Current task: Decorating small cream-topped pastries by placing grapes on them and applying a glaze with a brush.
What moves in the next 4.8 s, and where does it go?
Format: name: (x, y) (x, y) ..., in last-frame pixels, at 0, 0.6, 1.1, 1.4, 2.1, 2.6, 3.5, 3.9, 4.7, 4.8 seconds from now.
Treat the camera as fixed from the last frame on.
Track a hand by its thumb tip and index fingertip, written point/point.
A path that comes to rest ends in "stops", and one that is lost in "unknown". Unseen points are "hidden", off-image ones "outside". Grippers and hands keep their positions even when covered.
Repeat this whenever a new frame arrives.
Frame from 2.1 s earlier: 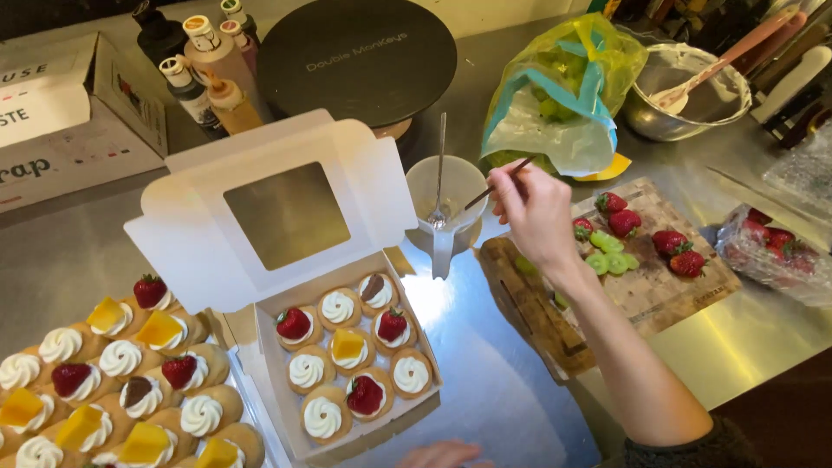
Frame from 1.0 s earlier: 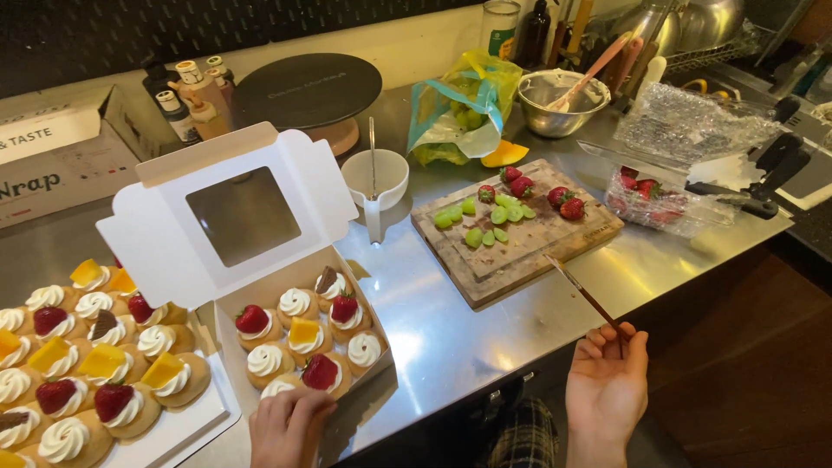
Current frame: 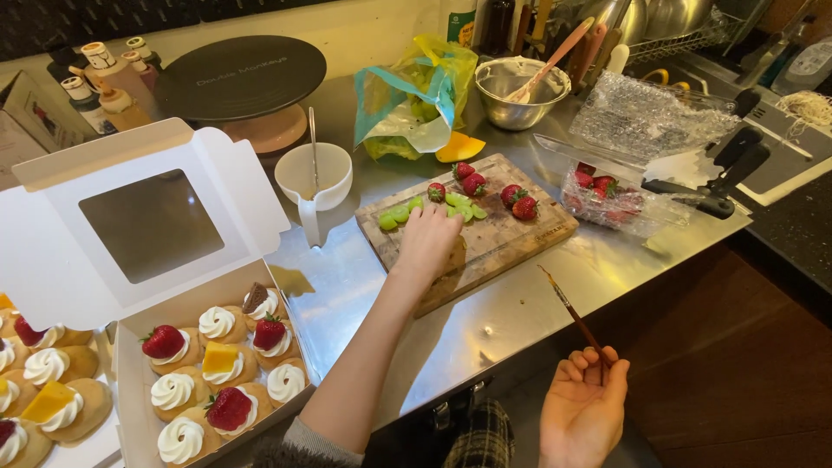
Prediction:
wooden-handled glaze brush: (576, 319) (518, 323) (365, 343) (346, 348) (342, 344) (368, 301) (440, 286) (456, 284) (581, 301) (586, 307)
green grape half: hidden (357, 365) (201, 411) (186, 408) (196, 393) (209, 371) hidden hidden (259, 310) (259, 310)
left hand: (437, 239)/(450, 233) (363, 376)/(362, 356) (212, 428)/(202, 406) (195, 425)/(184, 398) (206, 411)/(197, 384) (217, 388)/(208, 364) (247, 308)/(254, 308) (247, 317)/(257, 313) (427, 238)/(424, 238) (421, 239)/(437, 235)
right hand: (627, 364)/(609, 355) (577, 304)/(544, 315) (377, 330)/(378, 332) (363, 336)/(369, 336) (356, 334)/(352, 344) (387, 284)/(375, 299) (475, 272)/(455, 282) (496, 271)/(473, 282) (633, 319)/(602, 309) (639, 327)/(607, 316)

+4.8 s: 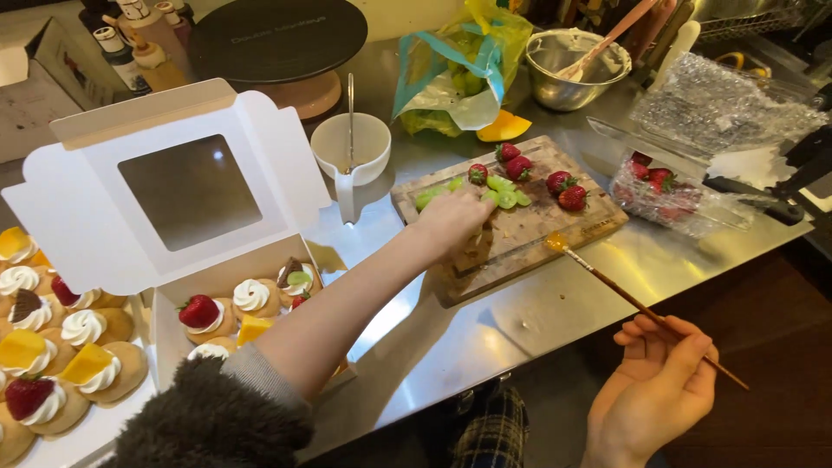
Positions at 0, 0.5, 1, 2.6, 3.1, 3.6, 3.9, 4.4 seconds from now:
wooden-handled glaze brush: (643, 309) (660, 325) (441, 446) (432, 267) (469, 285) (558, 332) (647, 362) (688, 374)
left hand: (458, 220)/(475, 218) (503, 206)/(498, 200) outside outside outside unknown
right hand: (705, 336)/(667, 321) (725, 356)/(684, 339) (480, 443)/(455, 437) (473, 268)/(473, 269) unknown

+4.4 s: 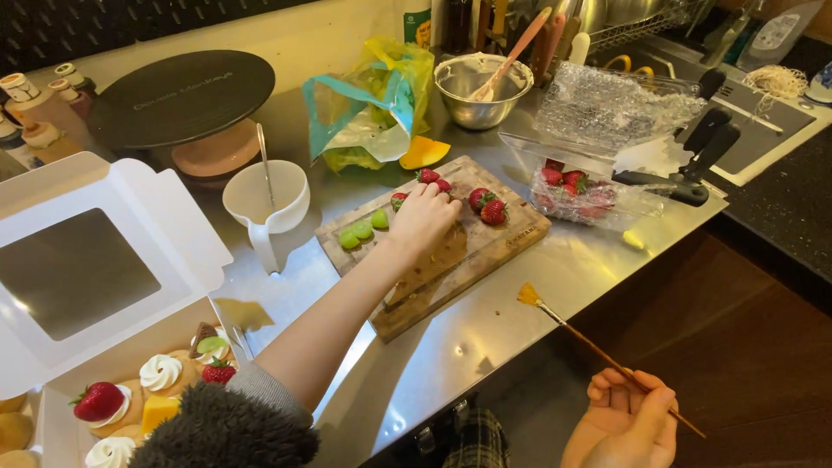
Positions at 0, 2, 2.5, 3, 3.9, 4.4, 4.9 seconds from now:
wooden-handled glaze brush: (611, 361) (300, 369) hidden hidden (609, 376) (606, 372) (348, 440)
left hand: (434, 223)/(446, 217) outside outside outside (410, 210)/(411, 202) (427, 179)/(434, 160) outside/(147, 467)
right hand: (668, 388)/(634, 376) (347, 365)/(350, 337) unknown

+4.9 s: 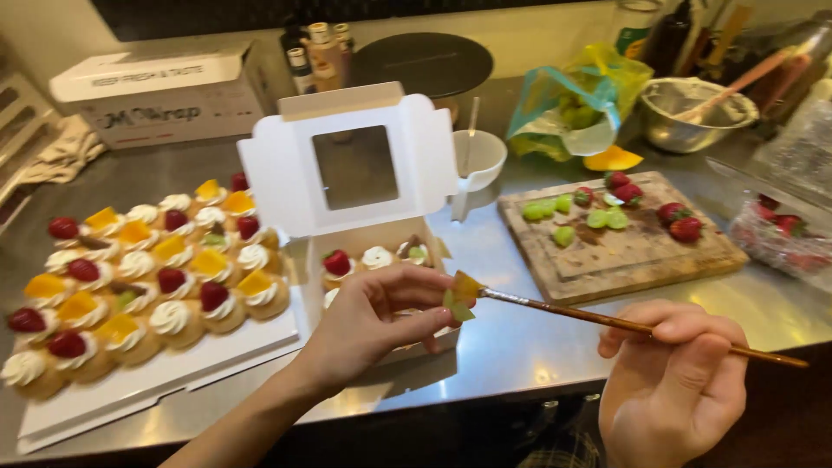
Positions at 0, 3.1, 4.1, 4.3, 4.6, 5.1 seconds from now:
wooden-handled glaze brush: (628, 325) hidden (806, 394) (810, 389) (803, 364) (488, 334)
green grape half: (458, 307) (78, 259) stops
green grape half: hidden hidden hidden hidden (604, 233) (308, 337)
left hand: (451, 319)/(458, 293) (13, 168)/(13, 162) (598, 204)/(603, 197) (608, 193)/(615, 189) (606, 244)/(608, 228) (301, 361)/(306, 329)

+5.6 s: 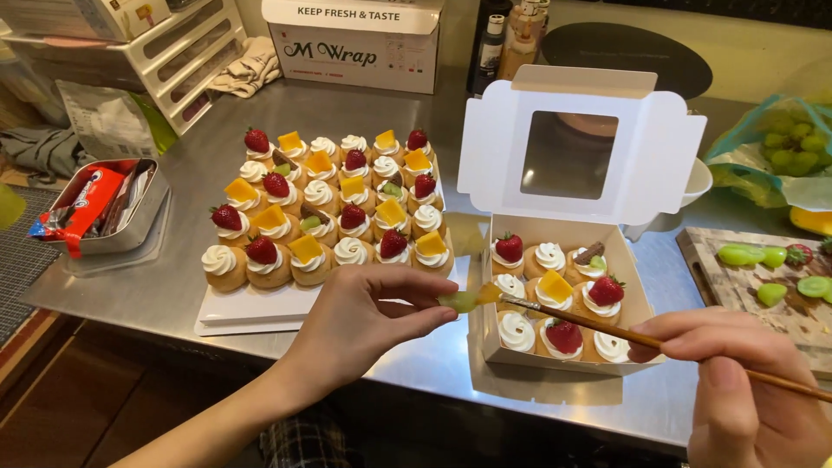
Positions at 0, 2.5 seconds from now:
wooden-handled glaze brush: (653, 342) (632, 354)
green grape half: (459, 300) (429, 301)
left hand: (452, 317)/(458, 290) (431, 314)/(421, 300)
right hand: (717, 350)/(669, 347) (723, 402)/(684, 382)

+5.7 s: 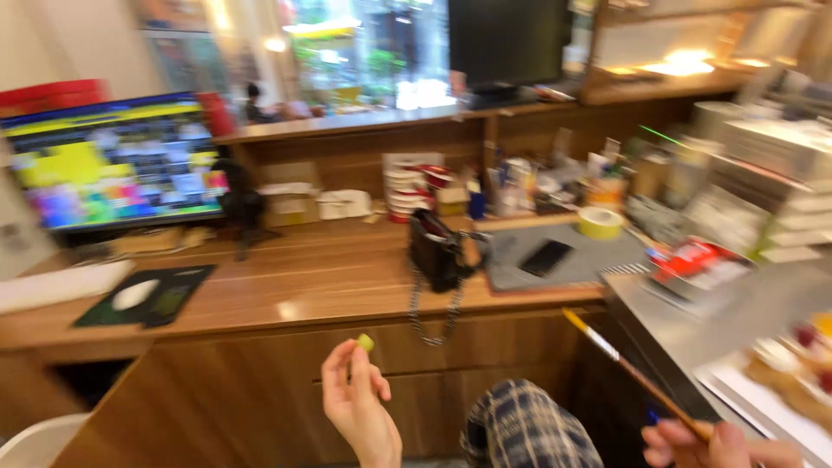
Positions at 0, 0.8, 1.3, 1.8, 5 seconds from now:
wooden-handled glaze brush: (643, 381) outside outside outside hidden
green grape half: (365, 343) (704, 342) (723, 354) (729, 344) (537, 321)
left hand: (358, 352)/(357, 347) (695, 343)/(695, 337) (716, 353)/(712, 347) (723, 341)/(718, 338) (527, 321)/(531, 319)
right hand: (756, 434)/(757, 449) outside outside outside unknown

